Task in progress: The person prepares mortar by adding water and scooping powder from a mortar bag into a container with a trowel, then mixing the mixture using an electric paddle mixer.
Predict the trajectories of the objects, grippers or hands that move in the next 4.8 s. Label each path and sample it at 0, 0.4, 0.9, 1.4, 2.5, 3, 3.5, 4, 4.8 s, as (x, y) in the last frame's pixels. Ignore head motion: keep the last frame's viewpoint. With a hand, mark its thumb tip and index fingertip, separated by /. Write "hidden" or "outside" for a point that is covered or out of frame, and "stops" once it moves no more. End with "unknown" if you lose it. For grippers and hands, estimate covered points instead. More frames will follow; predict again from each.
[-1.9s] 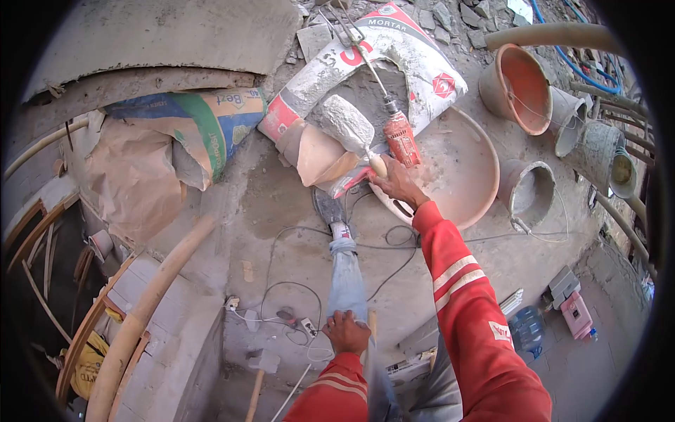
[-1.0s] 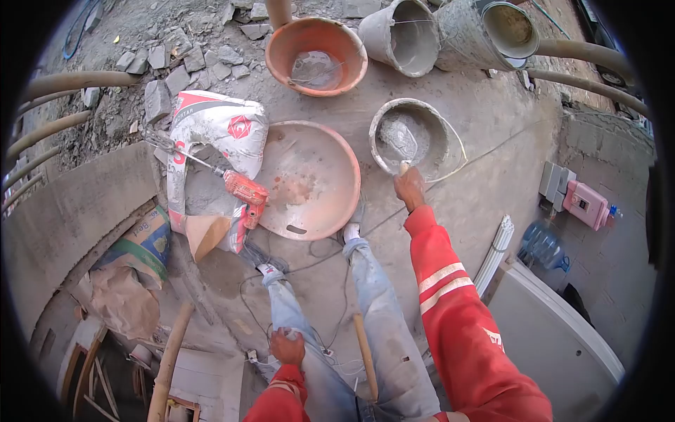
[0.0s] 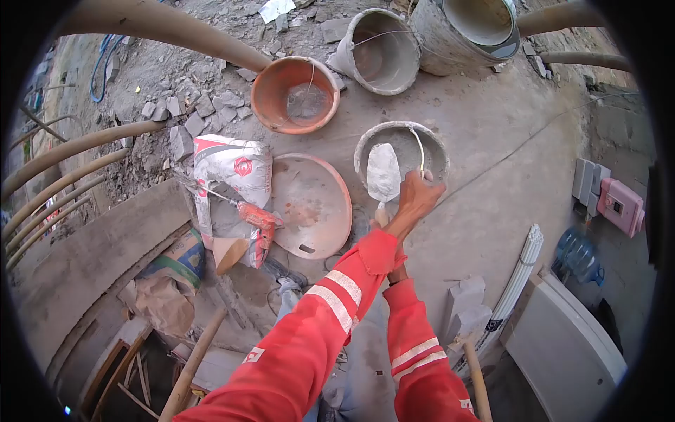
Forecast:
metal trowel with wooden handle: (383, 179) (346, 237) (333, 317) (320, 256) (322, 227) (317, 238) (230, 217) (245, 212) (245, 232)
grey mortar bucket with white handle: (402, 161) (377, 192) (283, 229) (278, 231) (299, 207) stops
red electric paddle mixer: (254, 215) (254, 215) (254, 215) (254, 215) (254, 215) (249, 212) (211, 256) (211, 249) (206, 248)
left hand: (443, 185)/(427, 183) (403, 253)/(377, 250) (286, 283)/(273, 281) (266, 272)/(261, 272) (259, 224)/(252, 225) (249, 206)/(237, 211) (213, 254)/(200, 250) (215, 249)/(201, 244) (209, 245)/(199, 240)
right hand: (372, 226)/(376, 219) (356, 299)/(360, 290) (353, 358)/(353, 348) (334, 301)/(341, 294) (334, 261)/(343, 254) (313, 284)/(328, 278) (249, 246)/(249, 235) (259, 238)/(260, 230) (256, 247)/(257, 239)

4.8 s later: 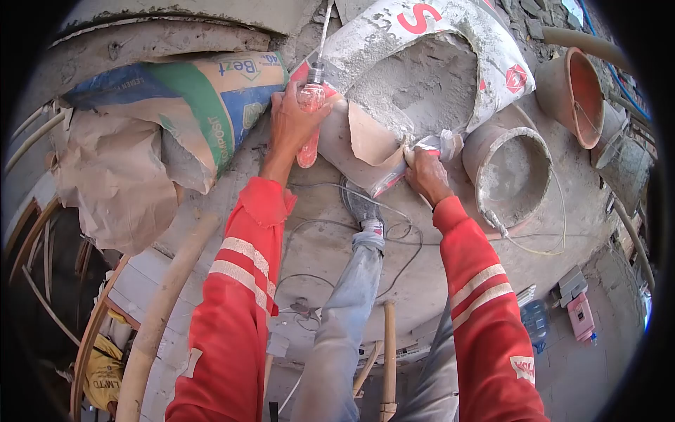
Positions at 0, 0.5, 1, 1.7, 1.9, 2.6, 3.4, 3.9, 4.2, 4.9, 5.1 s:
metal trowel with wooden handle: (399, 132) (388, 133) (434, 122) (522, 189) (558, 199) (449, 95) (434, 126) (404, 141) (401, 144) (405, 114) (461, 142)
left hand: (331, 109)/(301, 84) (378, 166)/(369, 135) (368, 190)/(367, 184) (387, 289)/(368, 276) (398, 325)/(383, 310) (397, 346)/(388, 331) (392, 344)/(384, 330) (390, 346)/(382, 332) (390, 343)/(383, 330) (398, 342)/(388, 330) (400, 340)/(390, 328)
right hand: (409, 169)/(414, 158) (396, 163)/(399, 149) (442, 192)/(448, 179) (522, 217)/(530, 208) (547, 250)/(560, 225) (479, 141)/(482, 130) (439, 163)/(444, 153) (421, 178)/(425, 162) (408, 170)/(410, 151) (428, 180)/(433, 154) (470, 220)/(478, 194)

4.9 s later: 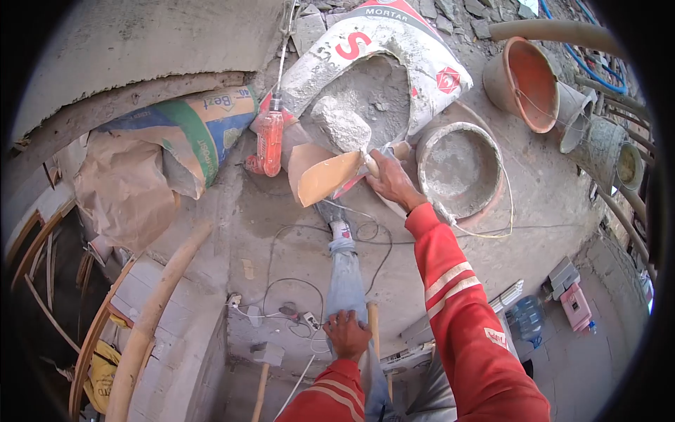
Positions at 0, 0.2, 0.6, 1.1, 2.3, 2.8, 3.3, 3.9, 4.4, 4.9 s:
metal trowel with wooden handle: (345, 127) (388, 143) (467, 176) (475, 176) (355, 104) (350, 120) (334, 130) (334, 127) (433, 167) (464, 171)
left hand: (362, 325)/(353, 314) (363, 323)/(354, 313) (370, 321)/(359, 312) (369, 322)/(357, 313) (360, 324)/(351, 316) (357, 325)/(349, 315) (357, 326)/(349, 316) (365, 323)/(355, 314) (372, 321)/(360, 311) (376, 321)/(362, 312)
right hand: (369, 178)/(371, 156) (404, 206)/(409, 184) (460, 219)/(468, 206) (460, 230)/(473, 214) (383, 146)/(382, 131) (369, 146)/(369, 136) (359, 155)/(357, 147) (365, 160)/(363, 146) (447, 222)/(453, 207) (473, 220)/(482, 206)

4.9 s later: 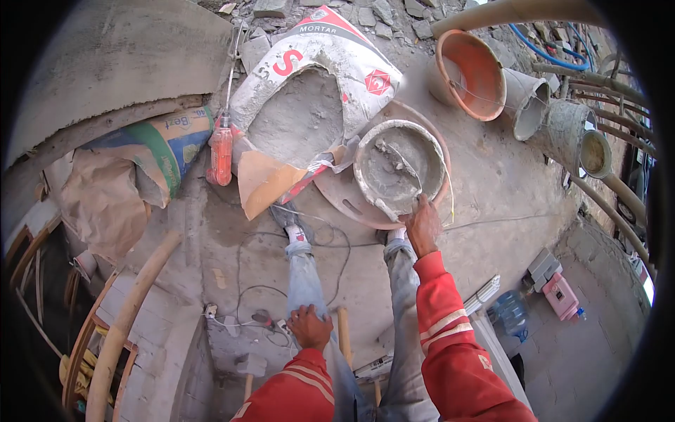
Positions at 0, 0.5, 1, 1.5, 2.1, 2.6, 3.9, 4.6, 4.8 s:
metal trowel with wooden handle: (399, 166) (327, 125) (334, 94) (323, 93) (331, 122) (395, 174) (427, 200) (462, 173) (582, 198)
red electric paddle mixer: (221, 151) (221, 151) (221, 151) (221, 151) (221, 151) (223, 145) (361, 278) (361, 289) (359, 289)
left hand: (326, 317)/(313, 308) (322, 318)/(309, 309) (315, 318)/(304, 310) (313, 320)/(303, 311) (230, 200)/(209, 189) (234, 149)/(208, 132) (380, 288)/(357, 253) (382, 292)/(352, 260) (380, 294)/(349, 260)
right hand: (412, 213)/(421, 198) (347, 185)/(352, 160) (337, 136)/(344, 116) (327, 131)/(332, 112) (333, 175)/(347, 160) (392, 222)/(404, 210) (416, 241)/(431, 231) (457, 209)/(453, 209) (517, 222)/(509, 217)

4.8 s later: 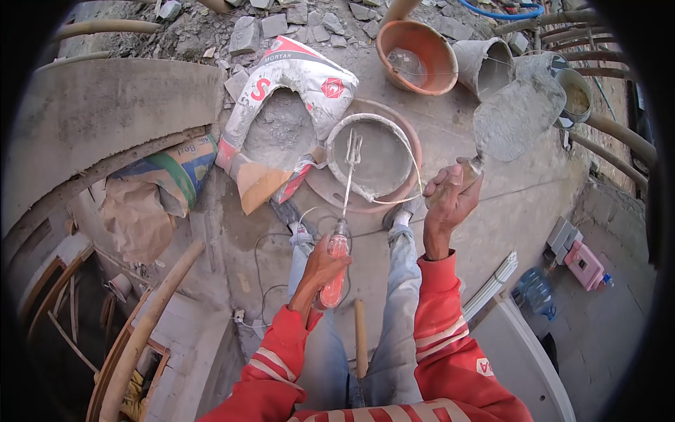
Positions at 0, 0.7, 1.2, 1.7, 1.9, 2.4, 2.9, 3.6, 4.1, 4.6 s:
metal trowel with wooden handle: (509, 124) (459, 103) (533, 140) (392, 162) (481, 121) (471, 135) (373, 157) (333, 164) (297, 156) (298, 111)
red electric paddle mixer: (335, 260) (351, 270) (355, 271) (358, 271) (351, 273) (351, 272) (358, 270) (218, 272) (214, 282) (180, 210)
left hand: (349, 260)/(325, 235) (367, 269)/(352, 249) (369, 270)/(355, 250) (368, 270)/(356, 254) (366, 271)/(354, 254) (364, 273)/(347, 252) (366, 271)/(345, 251) (221, 266)/(208, 264) (214, 272)/(204, 271) (180, 200)/(171, 207)
right hand: (434, 165)/(433, 165) (432, 172)/(438, 173) (430, 179)/(444, 180) (404, 198)/(418, 192) (435, 188)/(450, 185) (406, 195)/(423, 188) (389, 199)/(403, 191) (341, 210)/(354, 197) (307, 187)/(315, 169) (305, 144)/(306, 128)

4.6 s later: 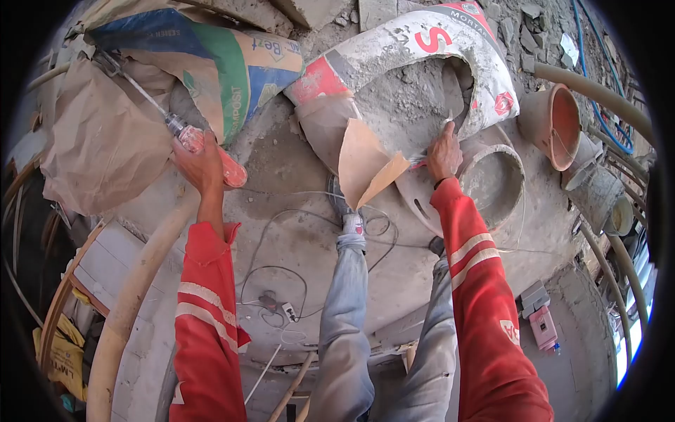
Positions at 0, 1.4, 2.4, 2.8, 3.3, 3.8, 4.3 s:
metal trowel with wooden handle: (452, 97) (384, 121) (497, 193) (518, 199) (443, 82) (424, 88) (385, 118)
left hand: (209, 131)/(183, 138) (355, 184)/(341, 195) (396, 339)/(383, 326) (395, 332)/(379, 320) (386, 330)/(372, 321) stops
right hand: (438, 138)/(449, 122) (403, 153)/(401, 133) (489, 234)/(497, 223) (506, 242)/(519, 229) (438, 123)/(447, 115) (424, 125)/(429, 115) (406, 144)/(404, 132)

